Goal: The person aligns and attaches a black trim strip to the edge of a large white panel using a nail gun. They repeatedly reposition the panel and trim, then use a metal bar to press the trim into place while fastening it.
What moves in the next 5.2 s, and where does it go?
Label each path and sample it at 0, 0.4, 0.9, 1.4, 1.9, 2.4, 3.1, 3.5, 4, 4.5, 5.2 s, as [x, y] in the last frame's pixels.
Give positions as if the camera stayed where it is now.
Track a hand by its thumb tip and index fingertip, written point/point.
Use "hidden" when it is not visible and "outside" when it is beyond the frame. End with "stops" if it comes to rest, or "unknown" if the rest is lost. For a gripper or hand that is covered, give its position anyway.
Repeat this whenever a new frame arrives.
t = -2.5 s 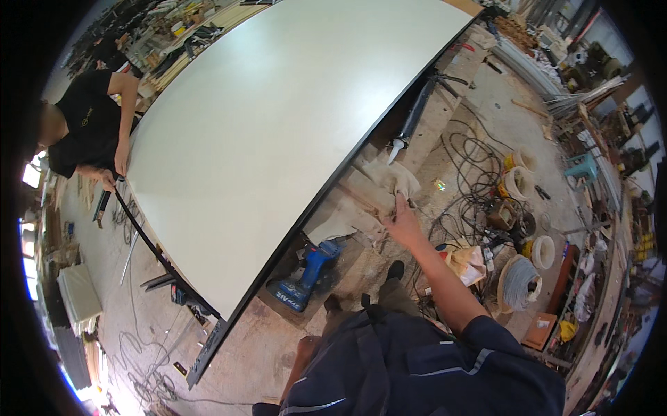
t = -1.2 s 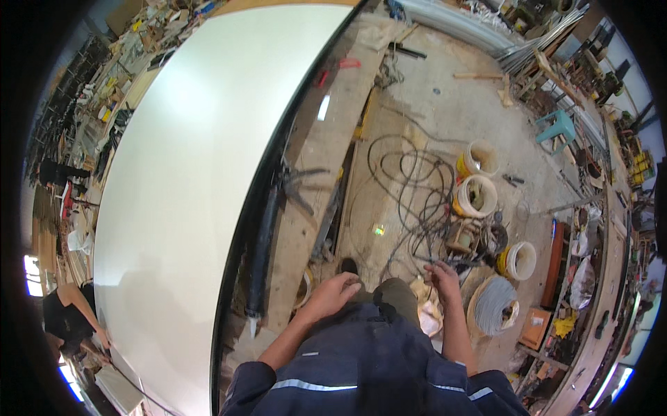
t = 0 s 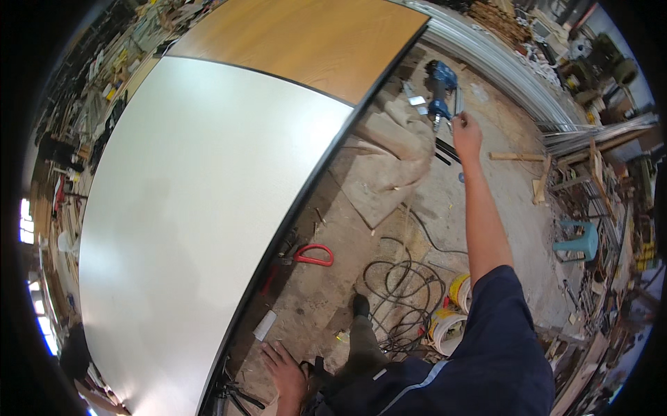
blue pneumatic nail gun: [441, 88] [439, 83] [480, 132] [428, 293] hidden hidden hidden outside outside outside outside
left hand: [306, 367]/[275, 345] [314, 369]/[280, 349] [305, 361]/[285, 342] [319, 370]/[308, 351] outside outside outside outside outside outside outside
right hand: [453, 117]/[459, 115] [427, 106]/[448, 90] [474, 146]/[476, 148] [423, 306]/[428, 297] [355, 371]/[360, 358] [298, 382]/[294, 373] [286, 415]/[287, 409] outside outside outside outside

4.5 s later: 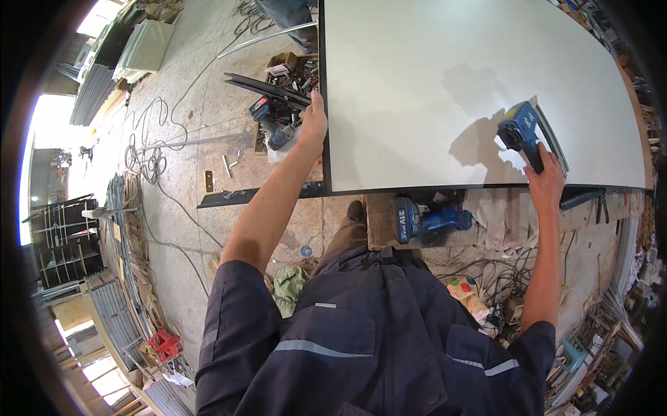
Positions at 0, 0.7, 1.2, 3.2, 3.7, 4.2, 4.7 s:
blue pneumatic nail gun: [527, 133] [507, 134] stops
left hand: [314, 92]/[324, 104] [297, 102]/[313, 112] [332, 103]/[317, 88] [305, 123]/[316, 137] [335, 182]/[326, 183] [340, 182]/[328, 187] [344, 185]/[333, 187]
right hand: [531, 168]/[541, 144] [462, 152]/[463, 146] [464, 153]/[465, 147] [470, 152]/[469, 148] [470, 150]/[469, 146] [466, 149]/[467, 147] [470, 151]/[472, 150]

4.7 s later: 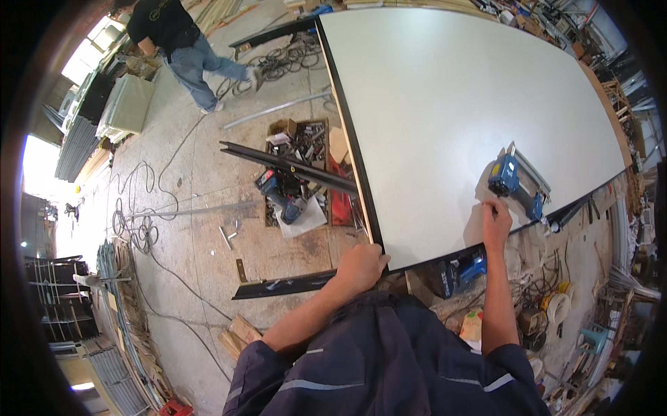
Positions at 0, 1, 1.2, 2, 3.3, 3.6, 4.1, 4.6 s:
left hand: [388, 259]/[374, 261] [404, 290]/[397, 296] [419, 301]/[411, 301] [398, 323]/[392, 319] [372, 328]/[367, 324] [395, 332]/[388, 327] [393, 326]/[385, 323] [341, 320]/[338, 317]
right hand: [487, 205]/[487, 203] [484, 221]/[479, 219] [488, 275]/[486, 270] [465, 297]/[461, 292] [440, 317]/[438, 307] [447, 331]/[448, 326] [478, 312]/[477, 307] [521, 211]/[532, 191]

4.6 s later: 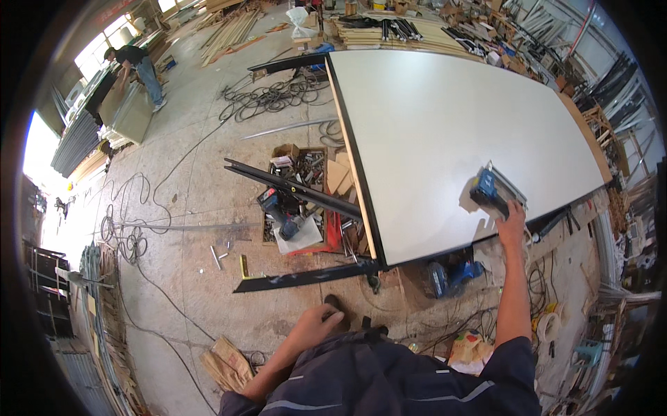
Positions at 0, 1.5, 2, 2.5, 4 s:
blue pneumatic nail gun: [494, 193] [455, 253] [398, 249] [378, 248] [361, 146]
left hand: [340, 317]/[336, 316] [377, 228]/[378, 234] [384, 228]/[380, 233] [387, 229]/[383, 231] [368, 180]/[372, 191]
right hand: [500, 219]/[509, 201] [470, 279]/[463, 266] [409, 273]/[413, 266] [396, 273]/[403, 265] [370, 157]/[379, 157]

